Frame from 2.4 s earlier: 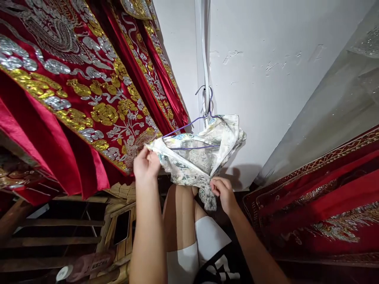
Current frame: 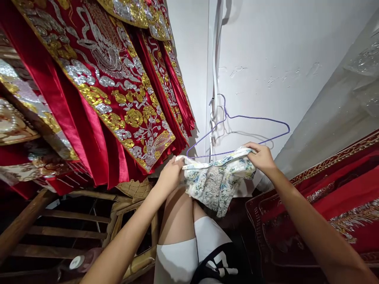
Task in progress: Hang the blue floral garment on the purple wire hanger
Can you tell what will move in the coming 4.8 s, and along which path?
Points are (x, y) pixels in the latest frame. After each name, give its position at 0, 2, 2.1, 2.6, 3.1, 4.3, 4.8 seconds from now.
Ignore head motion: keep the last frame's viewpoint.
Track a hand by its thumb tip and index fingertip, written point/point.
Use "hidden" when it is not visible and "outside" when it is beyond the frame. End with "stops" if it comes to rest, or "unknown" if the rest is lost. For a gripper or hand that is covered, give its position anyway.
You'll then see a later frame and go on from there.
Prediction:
blue floral garment: (216, 180) (214, 212) (213, 208) (209, 176) (211, 174) (205, 173) (206, 173)
purple wire hanger: (236, 132) (197, 147) (198, 146) (205, 142) (215, 137) stops
left hand: (183, 172)/(184, 167) (209, 132)/(211, 138) unknown
right hand: (248, 154)/(241, 151) (252, 209)/(225, 179) (249, 216)/(223, 180) (237, 214)/(217, 197) (218, 196)/(218, 203) (216, 192)/(214, 191) (216, 194)/(214, 188)

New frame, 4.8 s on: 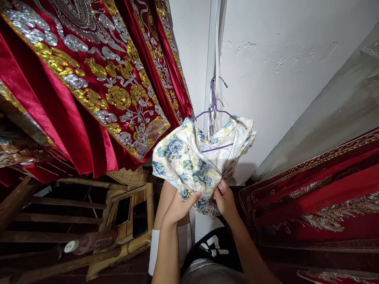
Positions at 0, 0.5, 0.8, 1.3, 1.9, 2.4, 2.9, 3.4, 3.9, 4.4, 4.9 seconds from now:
blue floral garment: (201, 164) (201, 161) (210, 154) (209, 156) (215, 157) (211, 153) (210, 164) (211, 185) (209, 201) (220, 183) (215, 175)
left hand: (202, 192)/(196, 173) (188, 177)/(182, 173) (206, 185)/(206, 182) (214, 185)/(213, 191) (212, 138)/(211, 132) (181, 121)/(184, 123) (176, 159)/(174, 164) (203, 175)/(205, 179) (207, 177)/(209, 181) (207, 195)/(209, 192) (191, 188)/(192, 192)
right hand: (211, 184)/(210, 179) (219, 186)/(222, 194) (213, 185)/(215, 193) (219, 150)/(220, 158) (222, 131)/(218, 137) (215, 145)/(217, 151) (219, 170)/(220, 179) (221, 173)/(214, 180) (213, 193)/(204, 199) (217, 164)/(216, 160) (228, 143)/(223, 141)

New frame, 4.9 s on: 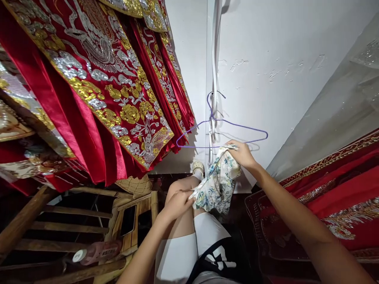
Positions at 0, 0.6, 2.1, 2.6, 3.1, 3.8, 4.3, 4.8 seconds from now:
blue floral garment: (219, 181) (215, 176) (232, 152) (173, 219) (209, 153) (207, 168) (205, 168) (220, 163)
purple wire hanger: (217, 133) (217, 133) (204, 116) (171, 165) (226, 116) (217, 130) stops
left hand: (196, 195)/(197, 200) (187, 143)/(188, 140) (180, 128)/(182, 140) (184, 141)/(195, 150) unknown
right hand: (230, 150)/(225, 148) (230, 164)/(224, 156) (306, 106)/(252, 112) (209, 182)/(203, 155) (242, 140)/(248, 123) (211, 191)/(219, 203) (218, 190)/(220, 201) (221, 170)/(221, 180)

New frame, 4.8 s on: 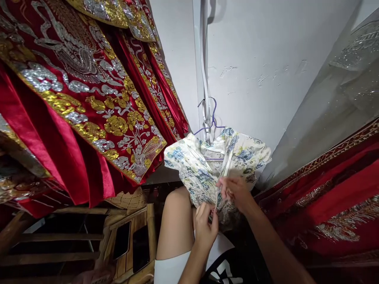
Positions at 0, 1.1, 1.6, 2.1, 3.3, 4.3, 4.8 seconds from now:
blue floral garment: (216, 170) (198, 168) (222, 181) (231, 214) (206, 182) (226, 184) (231, 181)
purple wire hanger: (212, 135) (212, 135) (212, 135) (212, 135) (212, 135) (221, 137) (217, 135)
left hand: (212, 210)/(215, 214) (149, 142)/(154, 148) (195, 179)/(194, 181) (232, 205)/(239, 192) (174, 175)/(172, 182) (178, 147)/(184, 147) (176, 142)/(172, 144)
right hand: (217, 178)/(218, 188) (218, 173)/(221, 183) (221, 208)/(227, 220) (231, 174)/(225, 190) (231, 154)/(228, 156) (260, 160)/(265, 137) unknown

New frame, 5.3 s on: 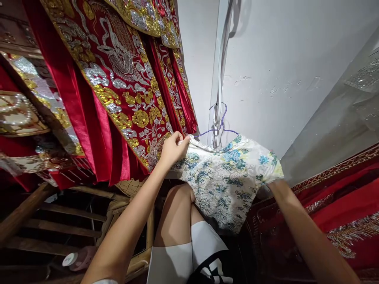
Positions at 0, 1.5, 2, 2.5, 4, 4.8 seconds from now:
blue floral garment: (228, 180) hidden (206, 179) (204, 177) (212, 161) (203, 169)
purple wire hanger: (221, 137) hidden hidden (213, 136) stops
right hand: (276, 147)/(250, 150) (263, 234)/(241, 189) (224, 209)/(216, 208) (210, 197)/(210, 206) (225, 142)/(221, 152) (220, 181)/(221, 191)

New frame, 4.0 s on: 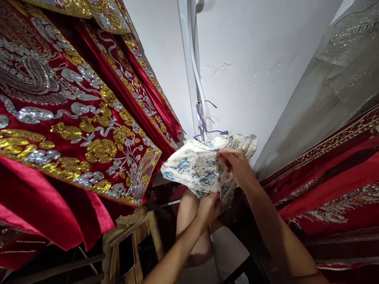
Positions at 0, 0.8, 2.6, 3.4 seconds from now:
blue floral garment: (207, 166) (202, 182) (239, 232) (215, 187)
left hand: (218, 200)/(221, 202) (142, 170)/(149, 175) (220, 220)/(232, 214) (199, 204)/(201, 203)
right hand: (219, 148)/(217, 159) (221, 185)/(224, 195) (246, 251)/(255, 243) (218, 153)/(213, 154)

